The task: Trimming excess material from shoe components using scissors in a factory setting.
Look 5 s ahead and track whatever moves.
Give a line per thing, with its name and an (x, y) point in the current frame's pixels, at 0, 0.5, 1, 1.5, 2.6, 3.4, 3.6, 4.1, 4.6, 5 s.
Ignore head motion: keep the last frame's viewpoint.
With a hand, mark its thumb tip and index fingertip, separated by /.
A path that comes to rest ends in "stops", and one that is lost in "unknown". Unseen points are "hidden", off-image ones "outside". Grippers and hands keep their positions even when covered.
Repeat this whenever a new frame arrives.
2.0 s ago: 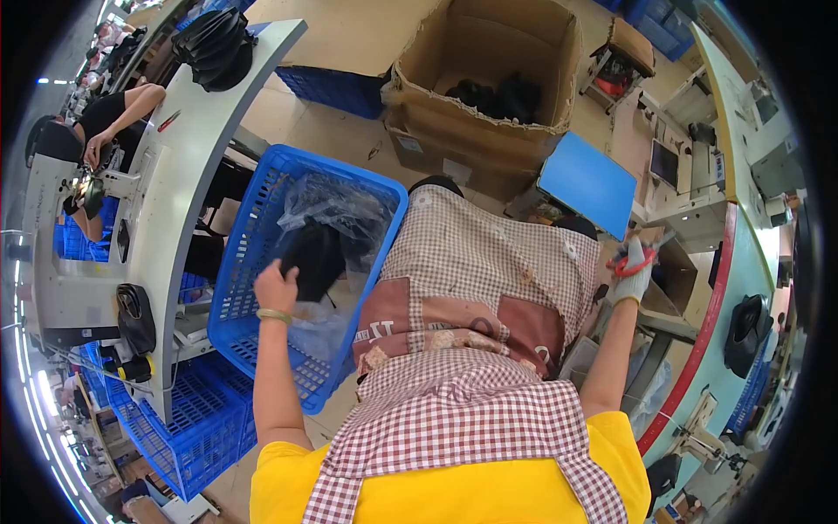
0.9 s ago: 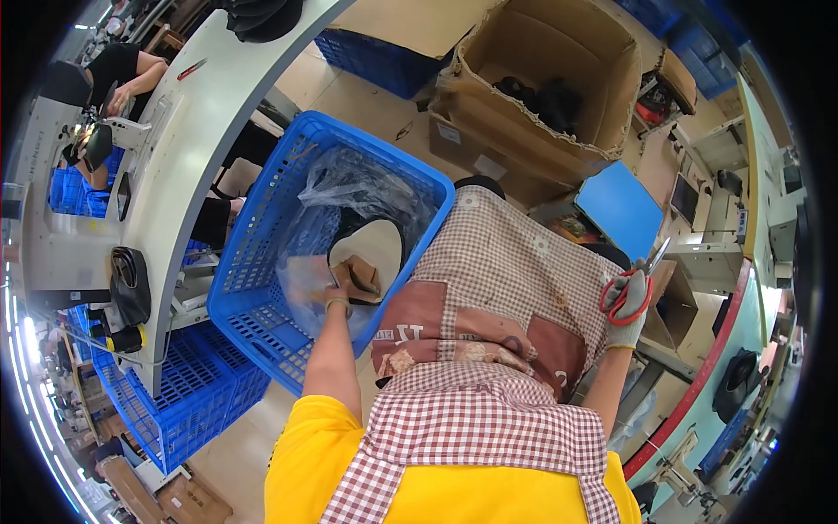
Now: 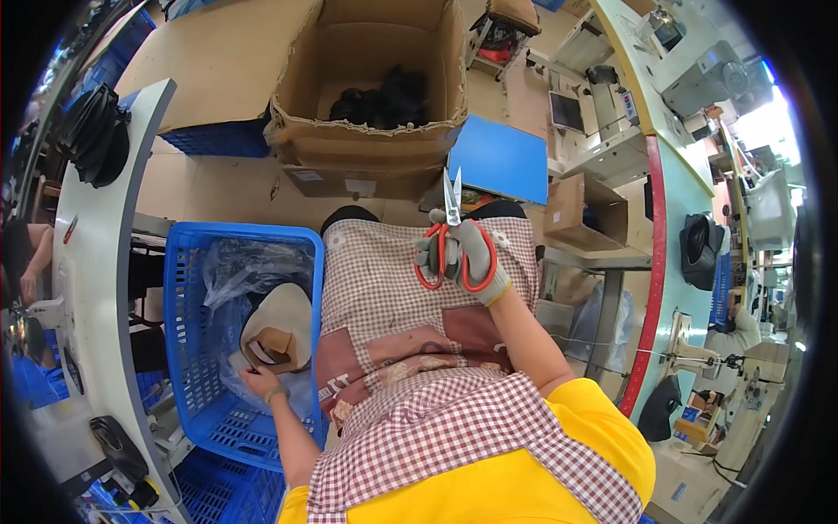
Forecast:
red-handled scissors: (454, 238) (411, 224) (458, 188) (478, 185) (492, 310) (502, 323) (502, 324) (495, 325) (486, 319) (477, 321)
black shoe upper with beige lining: (278, 327) (289, 267) (401, 245) (446, 256) (442, 239) (441, 239) (440, 240) (438, 242) stops
left hand: (255, 364)/(250, 366) (227, 313)/(214, 304) (337, 232)/(350, 224) (435, 301)/(423, 293) (432, 287)/(425, 277) (439, 288)/(440, 278) (440, 291)/(443, 282) (434, 286)/(434, 284) (426, 289)/(427, 288) (426, 290)/(425, 288)
right hand: (466, 222)/(435, 215) (391, 223)/(394, 197) (447, 180)/(459, 161) (474, 184)/(484, 177) (488, 326)/(480, 287) (516, 315)/(486, 306) (514, 317)/(484, 306) (502, 320)/(484, 332) (492, 312)/(465, 308) (483, 312)/(462, 316)

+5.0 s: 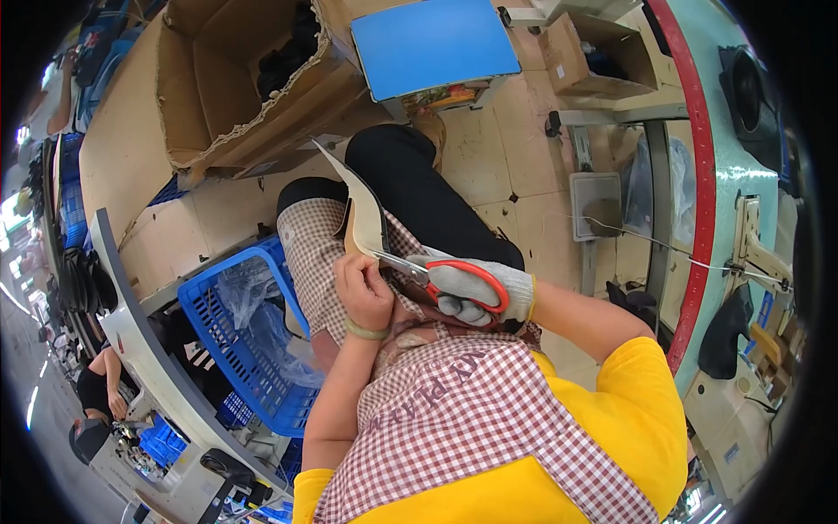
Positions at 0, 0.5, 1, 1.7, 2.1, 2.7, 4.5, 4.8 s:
red-handled scissors: (443, 278) (426, 281) (435, 285) (439, 287) (437, 284) (442, 279) (448, 263) (451, 254)
black shoe upper with beige lining: (360, 206) (363, 203) (376, 195) (385, 198) (389, 204) (387, 205) (390, 198) (389, 198)
left hand: (372, 262)/(370, 261) (367, 264)/(366, 263) (378, 251)/(388, 250) (412, 266)/(420, 269) (421, 289)/(423, 296) (419, 311)/(418, 312) (399, 213)/(404, 219) (400, 213)/(404, 218)
right hand: (445, 267)/(424, 275) (429, 275)/(419, 295) (441, 267)/(428, 291) (448, 272)/(427, 282) (448, 261)/(433, 281) (445, 265)/(434, 262) (444, 256)/(437, 241) (442, 249)/(435, 231)

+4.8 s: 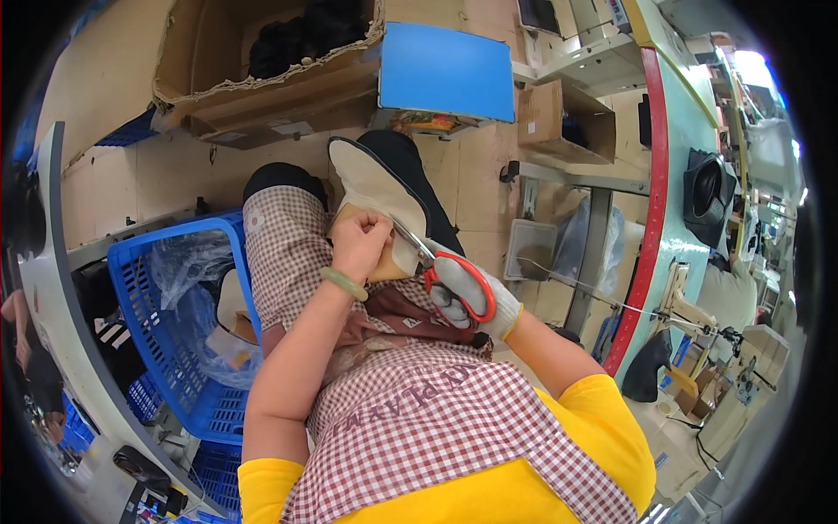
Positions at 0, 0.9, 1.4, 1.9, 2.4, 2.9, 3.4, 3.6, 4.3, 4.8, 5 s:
red-handled scissors: (443, 270) (456, 238) (465, 232) (457, 234) (457, 233) (439, 231) (411, 222) (418, 222) (458, 223) (446, 227) (441, 227)
black shoe upper with beige lining: (380, 203) (381, 206) (380, 204) (379, 204) (377, 205) (381, 206) (378, 203) (385, 203) (410, 203) (398, 196) (394, 192)
left hand: (388, 220)/(389, 227) (399, 233)/(398, 243) (405, 240)/(403, 248) (399, 220)/(400, 236) (399, 226)/(402, 239) (412, 245)/(414, 254) (406, 255)/(406, 261) (347, 211)/(338, 217) (389, 195)/(392, 185) (388, 193)/(389, 182) (382, 192)/(384, 182)
right hand: (442, 263)/(425, 245) (454, 233)/(438, 231) (462, 222)/(445, 225) (451, 230)/(440, 222) (456, 217)/(447, 236) (432, 219)/(436, 238) (401, 201)/(413, 228) (417, 204)/(418, 230) (490, 199)/(456, 238) (463, 204)/(442, 230) (454, 209)/(439, 243)

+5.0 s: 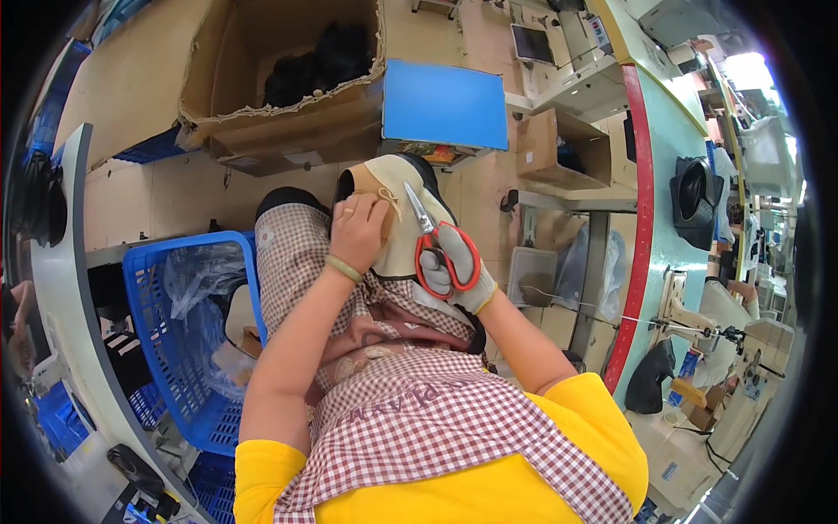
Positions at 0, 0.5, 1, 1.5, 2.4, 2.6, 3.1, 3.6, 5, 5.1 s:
red-handled scissors: (436, 244) (420, 245) (420, 258) (418, 258) (412, 231) (407, 224) (392, 219) (370, 224) (386, 283) (393, 289)
black shoe upper with beige lining: (393, 214) (377, 215) (381, 218) (378, 217) (375, 218) (373, 218) (365, 216) (367, 212) (367, 225) (371, 226)
left hand: (382, 214)/(384, 204) (379, 213)/(373, 204) (365, 204)/(366, 207) (363, 204)/(365, 208) (357, 209)/(354, 212) (358, 211)/(355, 212) (351, 222)/(351, 222) (300, 196)/(302, 196) (348, 274)/(355, 288) (357, 279)/(364, 294)
right hand: (447, 227)/(434, 259) (428, 227)/(413, 242) (427, 243)/(416, 266) (424, 241)/(411, 260) (407, 219)/(412, 240) (403, 211)/(404, 231) (385, 202)/(379, 212) (357, 218)/(357, 218) (395, 268)/(373, 284) (404, 274)/(381, 288)

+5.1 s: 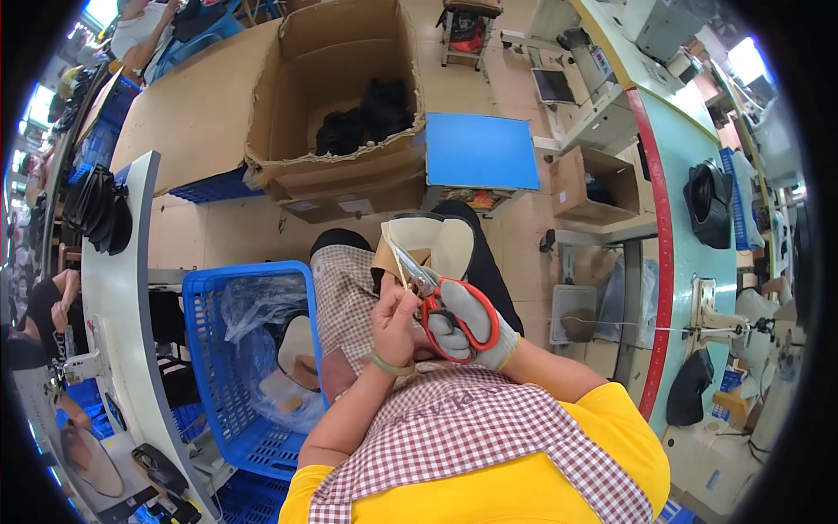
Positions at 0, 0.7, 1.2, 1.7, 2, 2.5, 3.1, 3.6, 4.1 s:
red-handled scissors: (443, 301) (460, 327) (461, 338) (462, 334) (462, 318) (474, 210) (492, 220) (520, 211) (544, 218)
black shoe upper with beige lining: (423, 252) (420, 284) (409, 283) (414, 291) (419, 282) (374, 241) (436, 253) (446, 263) (481, 254)
left hand: (412, 297)/(417, 310) (419, 337)/(427, 347) (404, 331)/(408, 338) (419, 351)/(431, 351) (400, 330)/(412, 322) (296, 293)/(294, 278) (308, 262)/(318, 264) (377, 256)/(386, 228) (402, 268)/(407, 255)
right hand: (452, 287)/(432, 302) (468, 324)/(445, 311) (470, 326)/(453, 337) (475, 317)/(450, 328) (476, 309)/(456, 320) (453, 210)/(454, 178) (471, 238)/(476, 194) (510, 234)/(490, 184) (526, 226)/(534, 191)

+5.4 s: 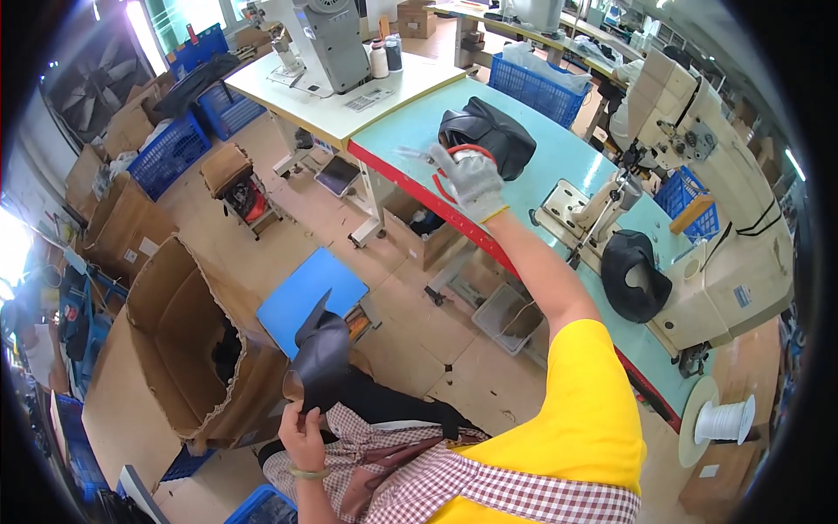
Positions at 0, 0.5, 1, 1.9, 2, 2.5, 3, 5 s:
red-handled scissors: (452, 165) (545, 150) (557, 160) (470, 207) (407, 274) (355, 335) (336, 381) (328, 334)
black shoe upper with beige lining: (321, 356) (409, 200) (489, 119) (473, 151) stops
black shoe upper with beige lining: outside outside outside outside outside outside outside (303, 412)
left hand: (313, 410)/(309, 405) (362, 275)/(370, 260) (462, 171)/(464, 158) outside outside outside outside (277, 454)/(290, 452)
right hand: (450, 169)/(436, 150) (531, 146)/(550, 137) (546, 147)/(562, 147) (475, 175)/(475, 169) (395, 270)/(383, 250) (343, 340)/(327, 316) (333, 387)/(310, 368) (310, 344)/(308, 327)

